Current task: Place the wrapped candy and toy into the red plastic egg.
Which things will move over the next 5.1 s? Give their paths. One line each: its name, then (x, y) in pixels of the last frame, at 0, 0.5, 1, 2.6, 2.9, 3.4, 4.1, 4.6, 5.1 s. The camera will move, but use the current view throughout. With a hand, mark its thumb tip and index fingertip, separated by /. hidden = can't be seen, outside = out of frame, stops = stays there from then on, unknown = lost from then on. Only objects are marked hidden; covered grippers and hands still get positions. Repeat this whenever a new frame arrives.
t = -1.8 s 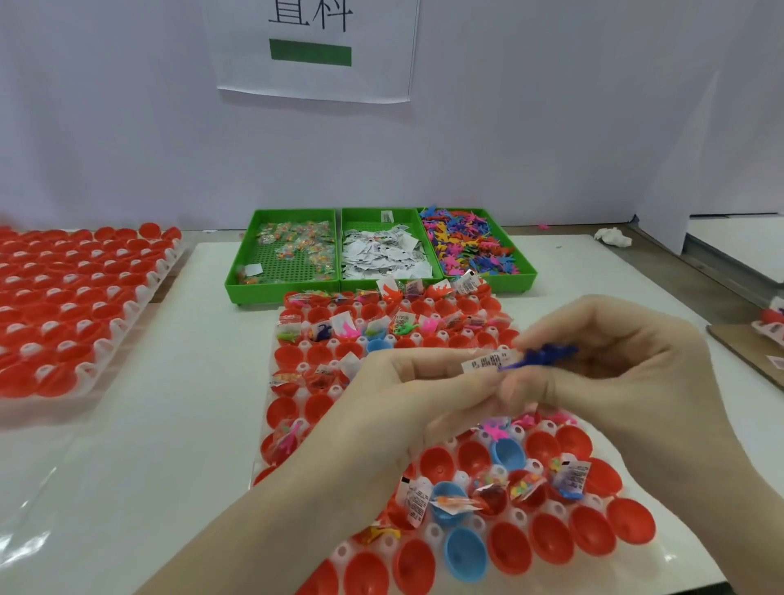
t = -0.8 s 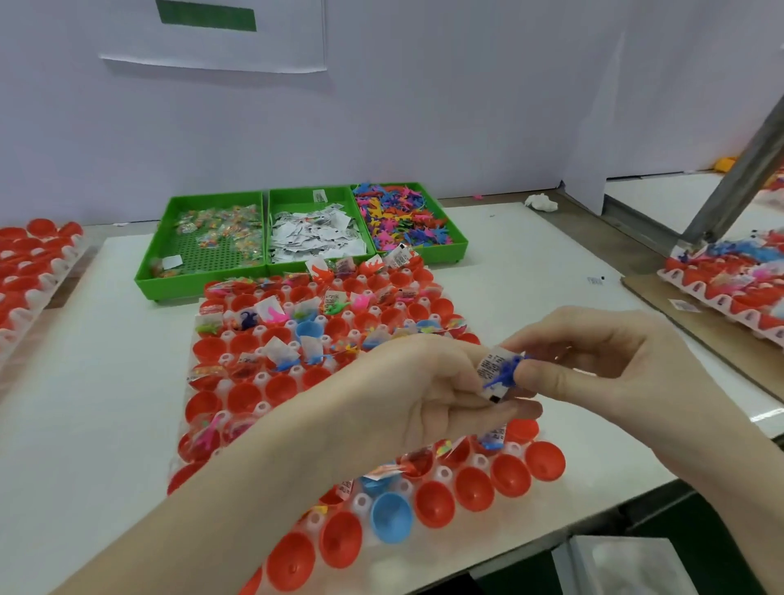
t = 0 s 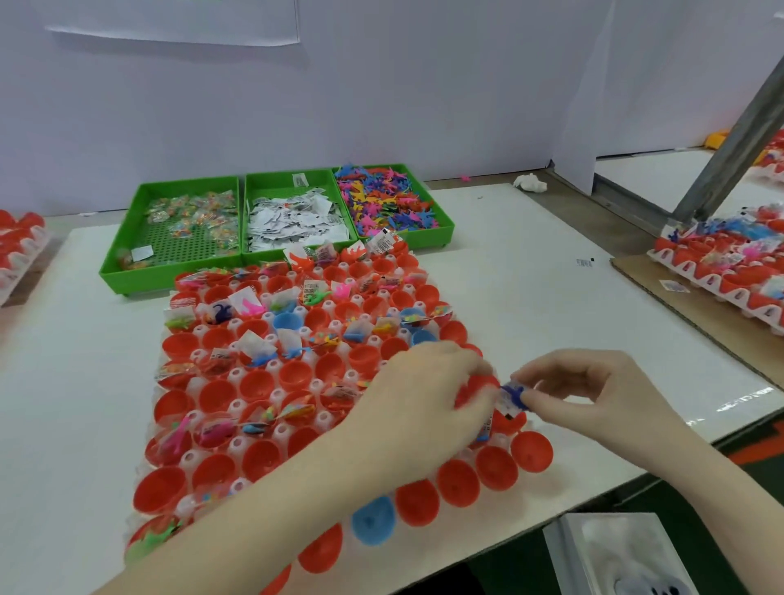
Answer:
blue toy with paper slip and candy: (511, 397) (507, 413) (506, 410) (498, 413) (495, 409) (500, 414) stops
tray of filled red and blue eggs: (316, 374) (316, 374) (316, 374) (316, 374) (316, 374) (316, 374) (331, 385) stops
left hand: (494, 380)/(497, 365) (518, 411)/(499, 399) (533, 414)/(493, 396) (522, 428)/(486, 408) (529, 411)/(482, 404) unknown
right hand: (516, 398)/(506, 390) (514, 413)/(489, 388) (514, 413)/(507, 382) (492, 418)/(492, 412) (490, 409)/(479, 411) (509, 413)/(485, 378) (459, 320)/(453, 351) (456, 331)/(443, 347) (461, 327)/(450, 359)

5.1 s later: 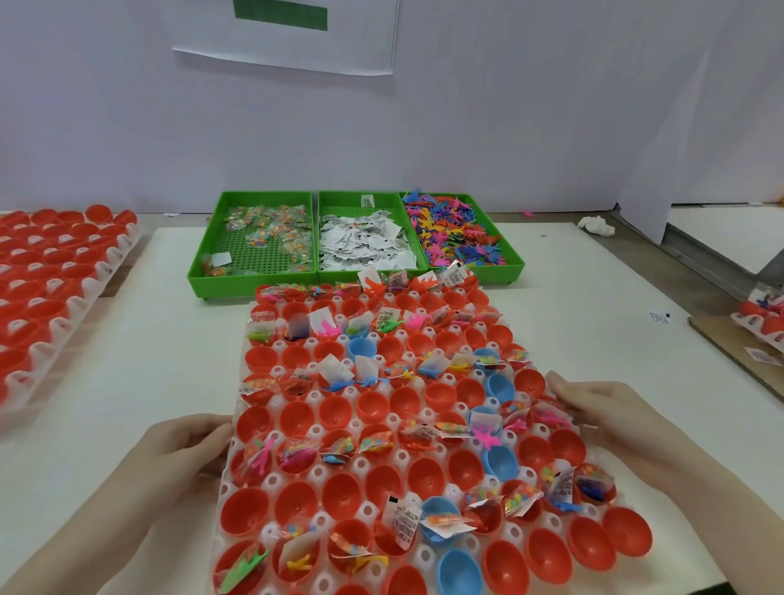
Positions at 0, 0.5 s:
left hand: (234, 428)/(254, 440) (249, 423)/(267, 440)
right hand: (542, 378)/(524, 407) (563, 362)/(545, 396)

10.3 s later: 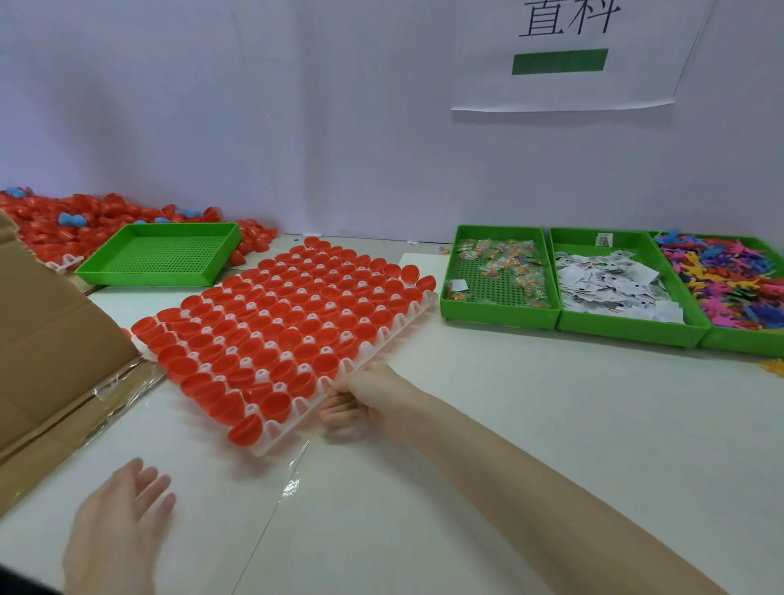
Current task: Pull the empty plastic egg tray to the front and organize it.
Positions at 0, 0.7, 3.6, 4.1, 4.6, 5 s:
tray of empty red eggs: (288, 325) (285, 321) (279, 370) (286, 360) (309, 370) (333, 401)
red plastic egg shell: hidden hidden (420, 343) (425, 333) (439, 342) (462, 354)
left hand: (129, 456)/(164, 438) (165, 373)/(179, 375) unknown
right hand: (339, 382)/(331, 384) (336, 374)/(323, 376) (286, 463)/(263, 505) (365, 410)/(360, 408) (382, 431)/(366, 440) (451, 472)/(427, 480)

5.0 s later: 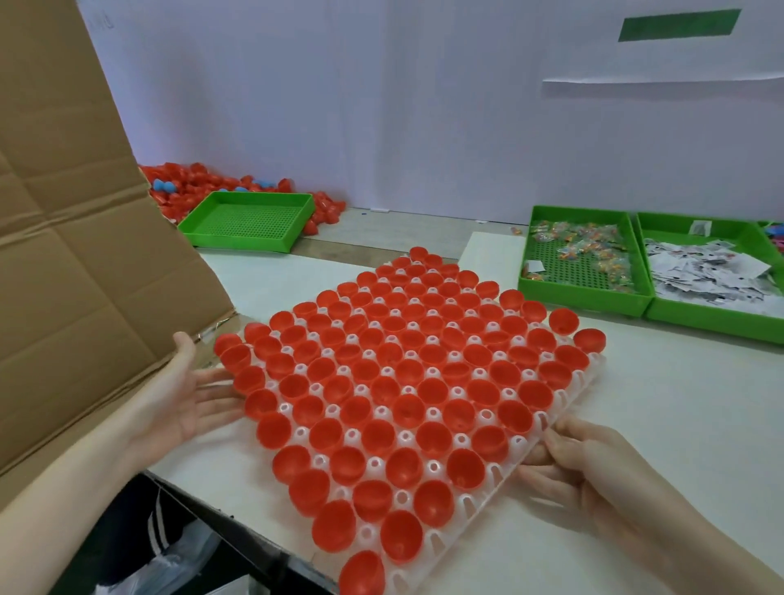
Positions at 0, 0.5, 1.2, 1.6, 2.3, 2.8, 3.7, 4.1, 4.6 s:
tray of empty red eggs: (404, 368) (479, 422) hidden hidden outside stops
red plastic egg shell: (552, 330) (624, 348) outside outside outside outside hidden hidden outside
left hand: (191, 325)/(245, 378) (214, 443)/(294, 487) unknown
right hand: (533, 443)/(508, 447) (667, 476)/(635, 495) unknown

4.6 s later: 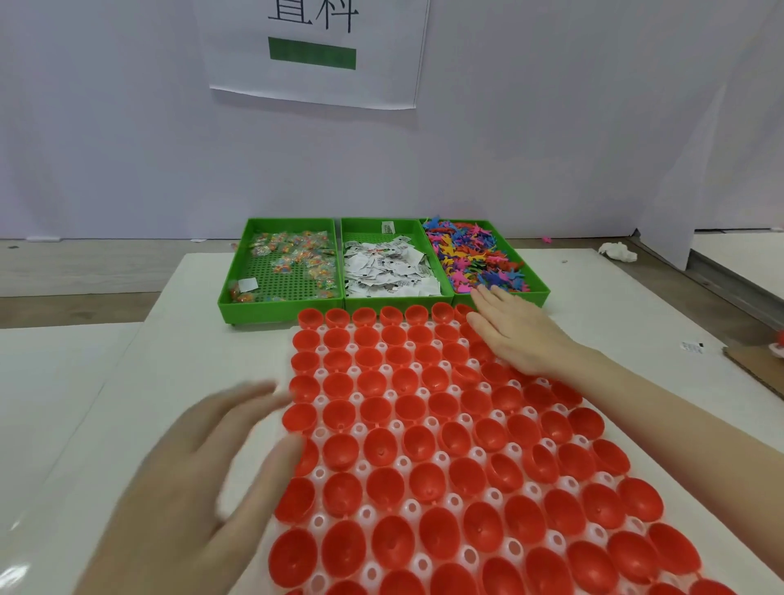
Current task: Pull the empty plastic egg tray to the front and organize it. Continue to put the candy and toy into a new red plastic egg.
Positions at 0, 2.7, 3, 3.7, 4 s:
bunch of wrapped candies: (298, 252) (298, 252) (298, 252) (313, 262) (316, 284)

